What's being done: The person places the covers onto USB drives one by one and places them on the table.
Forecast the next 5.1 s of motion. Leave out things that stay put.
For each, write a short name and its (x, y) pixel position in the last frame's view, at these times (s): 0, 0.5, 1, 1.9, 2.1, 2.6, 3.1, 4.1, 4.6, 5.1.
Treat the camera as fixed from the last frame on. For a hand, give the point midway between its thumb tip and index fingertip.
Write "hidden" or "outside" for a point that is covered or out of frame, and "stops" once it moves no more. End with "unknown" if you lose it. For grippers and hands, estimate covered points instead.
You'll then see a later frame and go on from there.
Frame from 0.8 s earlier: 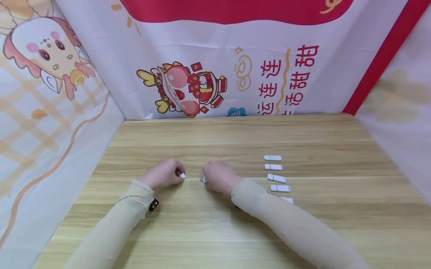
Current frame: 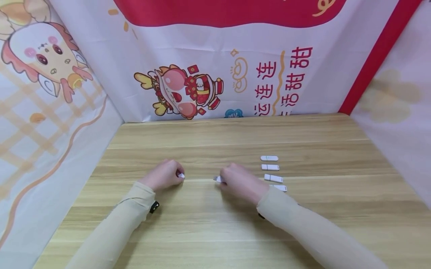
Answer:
white USB drive cap: (181, 176) (193, 175) (217, 190) (229, 199) (230, 198) (231, 198) (233, 202) (236, 209) (246, 178) (260, 150)
white USB drive: (220, 179) (231, 180) (236, 190) (242, 199) (243, 198) (243, 198) (243, 202) (243, 209) (253, 178) (265, 150)
left hand: (181, 178) (193, 176) (217, 192) (230, 200) (230, 199) (232, 200) (233, 204) (235, 211) (246, 181) (257, 152)
right hand: (218, 184) (229, 183) (234, 192) (240, 201) (239, 201) (241, 200) (241, 203) (242, 210) (250, 179) (262, 152)

